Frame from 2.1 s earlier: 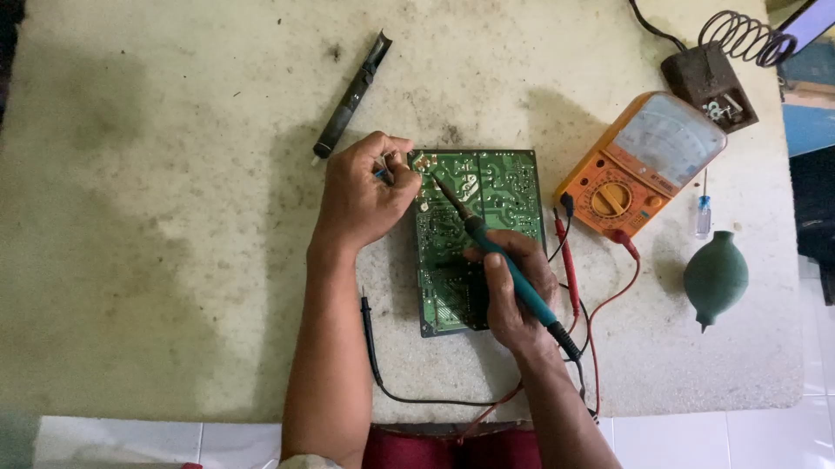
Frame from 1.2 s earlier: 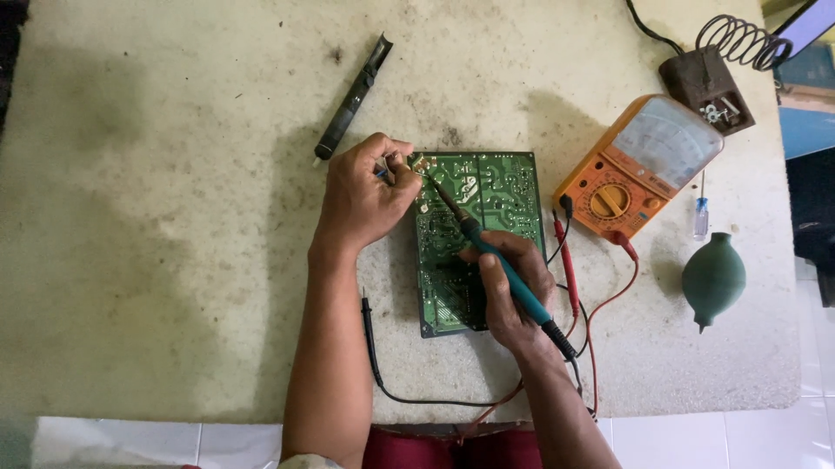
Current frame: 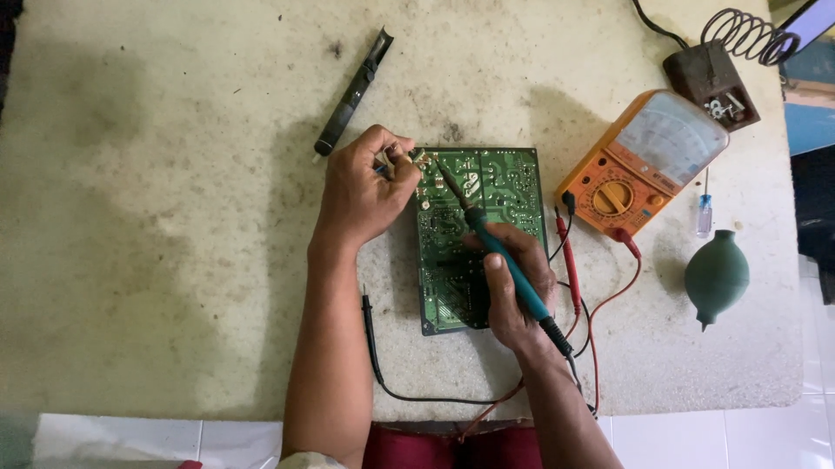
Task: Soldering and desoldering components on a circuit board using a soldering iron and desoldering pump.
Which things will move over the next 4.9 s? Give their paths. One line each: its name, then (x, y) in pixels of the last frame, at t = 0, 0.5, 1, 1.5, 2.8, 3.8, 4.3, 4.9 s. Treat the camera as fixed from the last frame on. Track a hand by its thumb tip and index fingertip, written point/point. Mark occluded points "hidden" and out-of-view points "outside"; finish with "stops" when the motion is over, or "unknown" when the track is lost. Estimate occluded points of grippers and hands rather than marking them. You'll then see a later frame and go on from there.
teal soldering iron: (506, 261) (501, 261) (504, 263) (504, 265) (511, 274) stops
left hand: (404, 160)/(405, 162) (405, 162)/(403, 164) (404, 159)/(406, 161) (399, 164)/(399, 165) (396, 169)/(397, 173) (398, 171)/(399, 173) (398, 175)/(393, 177) (397, 179)/(391, 185)
right hand: (493, 250)/(484, 222) (485, 250)/(478, 224) (488, 252)/(480, 223) (488, 256)/(479, 229) (497, 259)/(483, 238) (494, 264)/(480, 245) (501, 262)/(485, 242) (505, 264)/(489, 245)

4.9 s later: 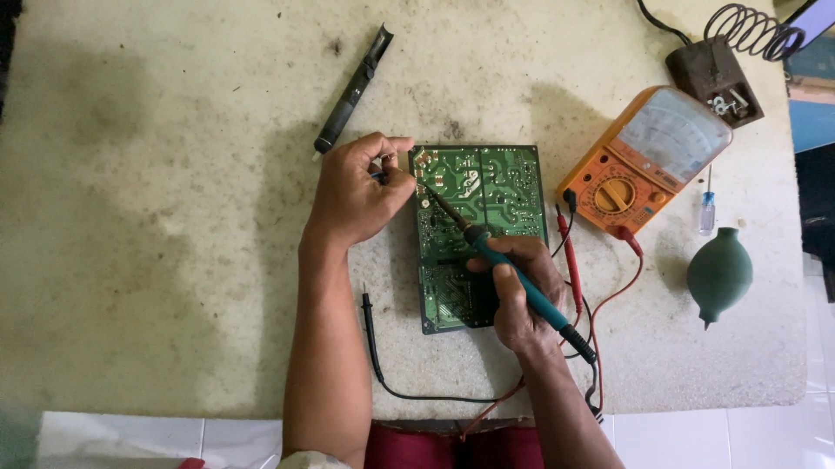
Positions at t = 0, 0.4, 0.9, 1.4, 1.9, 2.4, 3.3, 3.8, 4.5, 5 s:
teal soldering iron: (517, 276) (516, 277) (513, 278) (546, 275) (529, 300) (539, 312) (530, 308) stops
solder wire on small blue spool: (378, 175) (379, 174) (378, 177) (380, 184) (385, 185) (392, 185) (417, 204) stops
left hand: (398, 177)/(392, 182) (399, 174)/(395, 179) (398, 172)/(394, 177) (400, 178)/(412, 154) (415, 182)/(405, 191) (435, 181)/(416, 187) (456, 202)/(442, 205) (458, 209)/(445, 207) stops
right hand: (506, 262)/(491, 242) (503, 265)/(486, 244) (501, 263)/(486, 245) (535, 268)/(533, 246) (529, 300)/(522, 280) (529, 297)/(526, 276) (516, 286)/(514, 262) (516, 286)/(511, 263) (516, 287)/(514, 267) (517, 288)/(514, 270)

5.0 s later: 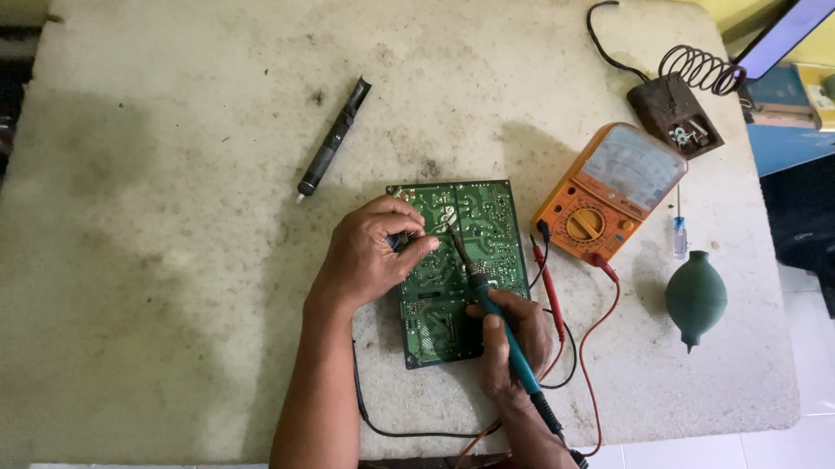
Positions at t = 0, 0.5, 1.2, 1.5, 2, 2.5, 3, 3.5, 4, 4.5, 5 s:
left hand: (436, 242)/(424, 235) (435, 239)/(422, 234) (437, 239)/(422, 234) (437, 241)/(423, 233) (437, 241)/(424, 233) (438, 240)/(423, 234) (437, 241)/(423, 234) (437, 240)/(424, 235) (435, 240)/(430, 229) (442, 242)/(438, 233) (442, 240)/(439, 242)

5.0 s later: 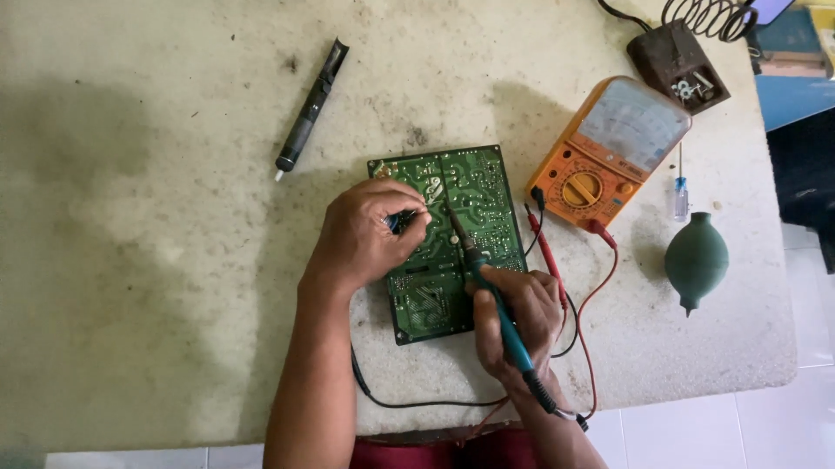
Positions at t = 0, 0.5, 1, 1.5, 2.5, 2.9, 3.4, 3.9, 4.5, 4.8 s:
teal soldering iron: (500, 309) (517, 307) stops
right hand: (479, 290)/(480, 273) (508, 297)/(506, 276) stops

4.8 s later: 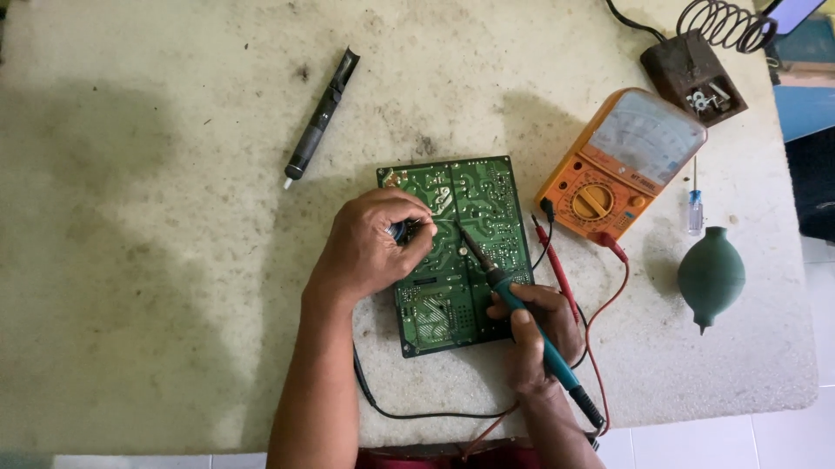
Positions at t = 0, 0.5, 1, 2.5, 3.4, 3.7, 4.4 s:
teal soldering iron: (530, 324) (529, 324) (529, 324) (550, 331) (550, 331) (549, 331) (566, 347)
solder wire on small blue spool: (401, 231) (399, 231) (400, 231) (427, 247) (426, 246) (427, 247) (444, 257)
left hand: (435, 230)/(433, 221) (435, 227)/(432, 220) (435, 229)/(432, 221) (455, 237)/(453, 234) (454, 236)/(452, 235) (456, 238)/(454, 234) (472, 249)/(470, 242)
right hand: (523, 312)/(516, 295) (521, 312)/(515, 295) (521, 312)/(515, 295) (535, 317)/(537, 301) (535, 318)/(537, 300) (536, 317)/(537, 301) (552, 332)/(555, 313)

